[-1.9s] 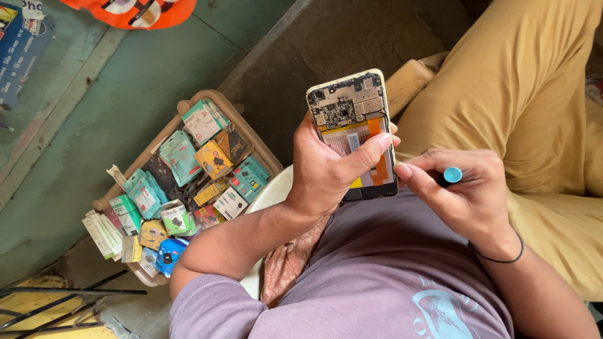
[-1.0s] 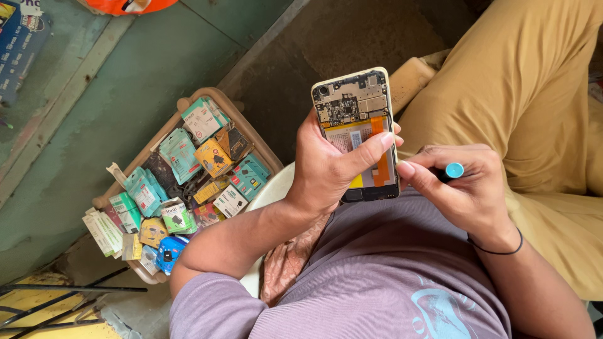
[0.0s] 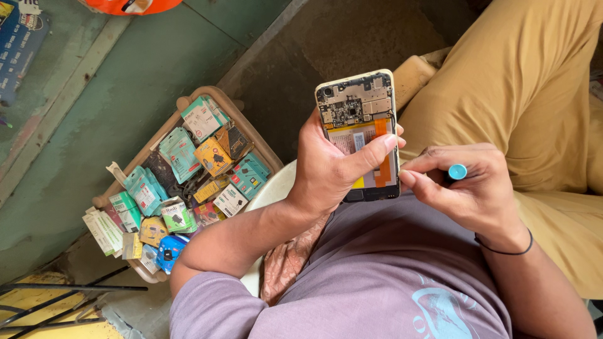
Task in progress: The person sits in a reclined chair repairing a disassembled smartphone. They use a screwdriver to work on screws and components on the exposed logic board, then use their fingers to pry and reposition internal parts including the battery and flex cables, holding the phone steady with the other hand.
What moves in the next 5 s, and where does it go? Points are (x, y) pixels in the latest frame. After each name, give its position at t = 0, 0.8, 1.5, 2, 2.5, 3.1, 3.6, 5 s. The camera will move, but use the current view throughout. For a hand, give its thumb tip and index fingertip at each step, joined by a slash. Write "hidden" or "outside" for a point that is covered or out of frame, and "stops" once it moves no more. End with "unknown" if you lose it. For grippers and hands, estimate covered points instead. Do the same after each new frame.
disassembled smartphone: (360, 137) (362, 136) (359, 137) (360, 138) (357, 136) (358, 136) (359, 139) (372, 138)
teal-capped screwdriver: (454, 173) (459, 176) (453, 172) (447, 170) (447, 175) (446, 167) (436, 156) (442, 188)
left hand: (389, 141)/(387, 116) (391, 142)/(388, 114) (389, 142)/(385, 116) (391, 144)/(386, 118) (387, 142)/(385, 117) (388, 143)/(386, 117) (388, 147)/(387, 135) (384, 144)/(378, 130)
right hand: (407, 178)/(407, 180) (409, 182)/(410, 180) (406, 189)/(405, 180) (404, 191)/(406, 182) (404, 181)/(405, 174) (402, 169)/(404, 174) (401, 151)/(391, 147) (411, 154)/(413, 148)

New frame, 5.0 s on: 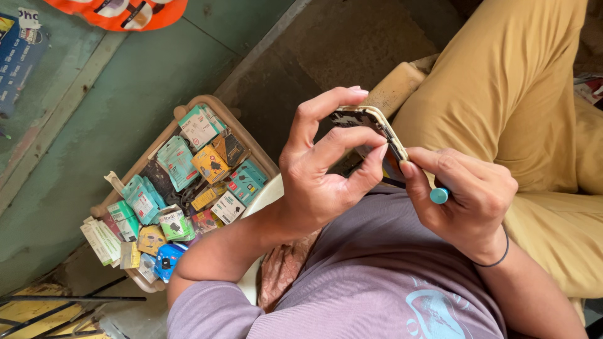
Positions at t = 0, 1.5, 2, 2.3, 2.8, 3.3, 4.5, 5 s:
disassembled smartphone: (369, 143) (369, 151) (370, 150) (372, 149) (375, 147) (377, 147) (380, 154) (380, 155)
teal-capped screwdriver: (440, 192) (431, 188) (430, 191) (425, 193) (429, 192) (436, 194) (444, 193) (444, 193)
left hand: (381, 149)/(375, 136) (382, 161)/(377, 149) (380, 160)/(375, 151) (385, 159)/(377, 150) (385, 160)/(381, 151) (387, 157)/(374, 112) (392, 162)/(385, 123) (390, 158)/(385, 123)
right hand: (408, 159)/(410, 153) (398, 158)/(408, 161) (398, 160)/(407, 163) (395, 160)/(406, 164) (398, 161)/(409, 165) (405, 160)/(415, 166) stops

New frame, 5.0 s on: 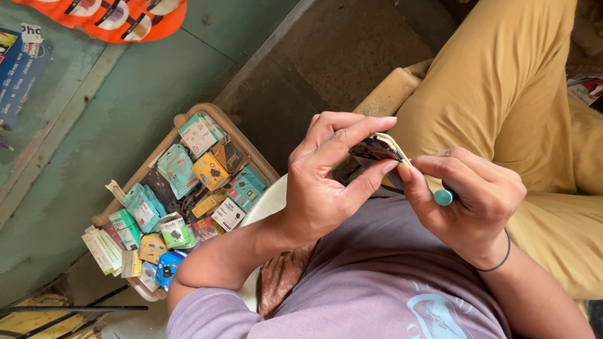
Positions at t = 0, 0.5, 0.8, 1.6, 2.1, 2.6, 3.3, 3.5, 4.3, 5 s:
disassembled smartphone: (380, 158) (377, 161) (379, 161) (388, 168) (376, 164) (376, 163) (370, 160) (363, 149) (339, 119) (336, 119)
teal-capped screwdriver: (445, 195) (445, 196) (454, 202) (460, 208) (463, 201) (463, 203) (457, 195) (449, 174) (408, 131) (398, 115)
left hand: (390, 161)/(384, 126) (389, 161)/(381, 136) (387, 163)/(379, 138) (383, 163)/(374, 141) (388, 165)/(379, 143) (391, 167)/(381, 144) (387, 161)/(377, 143) (380, 151)/(370, 132) (325, 91)/(316, 74) (329, 94)/(320, 79)
right hand: (406, 163)/(416, 166) (411, 162)/(417, 168) (404, 170)/(418, 161) (407, 174)/(423, 156) (405, 167)/(414, 155) (406, 165)/(418, 155) (403, 164)/(412, 154) (394, 152)/(402, 144) (367, 142)/(365, 131) (361, 117)/(361, 108)

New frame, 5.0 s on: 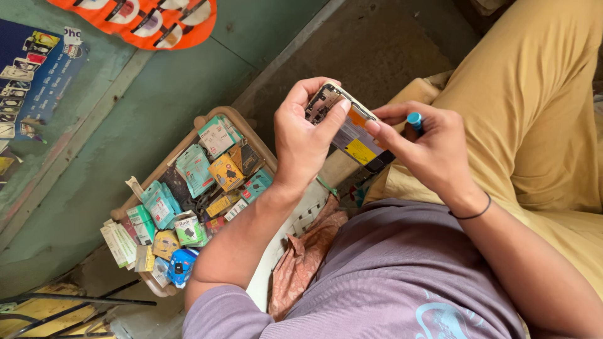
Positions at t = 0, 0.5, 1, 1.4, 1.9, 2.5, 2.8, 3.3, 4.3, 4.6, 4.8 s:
teal-capped screwdriver: (414, 125) (420, 115) (413, 110) (415, 112) (426, 115) (434, 121) (441, 125) (443, 128) (444, 132) (441, 134) (429, 133)
right hand: (375, 126)/(376, 117) (377, 125)/(376, 121) (374, 111)/(374, 119) (375, 117)/(373, 117) (385, 124)/(383, 124) (398, 135)/(388, 124) (404, 139)/(396, 131) (405, 148)/(396, 135) (406, 139)/(403, 134) (404, 134)/(403, 129) (390, 127)/(389, 119)

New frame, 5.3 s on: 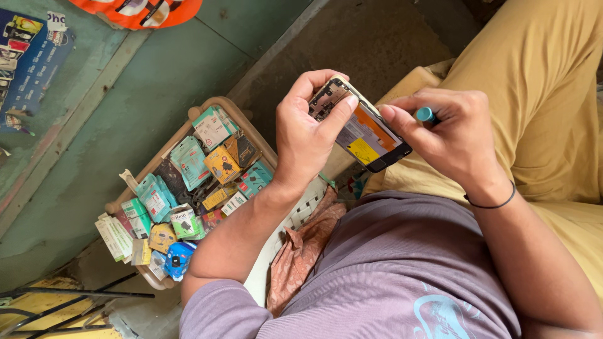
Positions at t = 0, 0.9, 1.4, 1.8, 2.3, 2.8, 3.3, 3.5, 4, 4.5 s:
disassembled smartphone: (359, 124) (364, 129) (365, 130) stops
teal-capped screwdriver: (427, 117) (420, 108) (429, 112) (435, 114) (442, 119) (446, 121) (451, 124) (452, 125) (455, 129) (456, 136)
left hand: (352, 98)/(343, 81) (360, 103)/(350, 86) stops
right hand: (387, 111)/(388, 106) (384, 110)/(381, 106) (390, 120)/(381, 106) (396, 128)/(382, 109) (407, 134)/(388, 112) (407, 138)/(391, 114) (411, 141)/(395, 117) (412, 142)/(394, 118) (417, 147)/(395, 119) (417, 150)/(399, 121)

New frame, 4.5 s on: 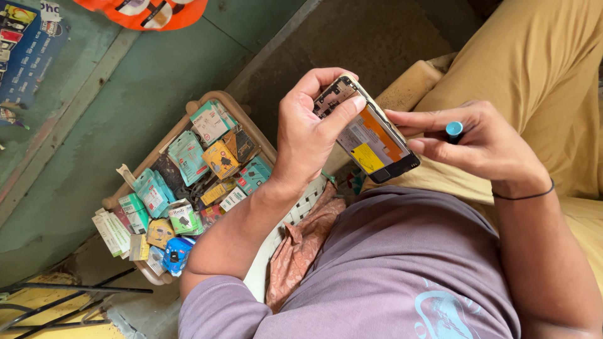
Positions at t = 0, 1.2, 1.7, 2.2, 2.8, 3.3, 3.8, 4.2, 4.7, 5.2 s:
disassembled smartphone: (366, 129) (365, 130) (370, 115) (439, 112) stops
teal-capped screwdriver: (454, 132) (453, 142) (442, 122) (517, 87) (516, 94) (477, 94) (487, 91) stops
left hand: (360, 101)/(353, 80) (361, 100)/(352, 81) (349, 92)/(337, 76) (386, 137)/(388, 119) (399, 146)/(393, 129) (408, 158)/(391, 142) (392, 140)/(401, 127) (393, 141)/(398, 130) stops
right hand: (415, 146)/(397, 116) (427, 154)/(398, 117) (397, 133)/(401, 123) (473, 79)/(477, 84) (507, 72)/(497, 71) (417, 99)/(436, 73) (422, 96)/(443, 73) (419, 98)/(440, 72) (412, 101)/(436, 74) (411, 100)/(437, 74)

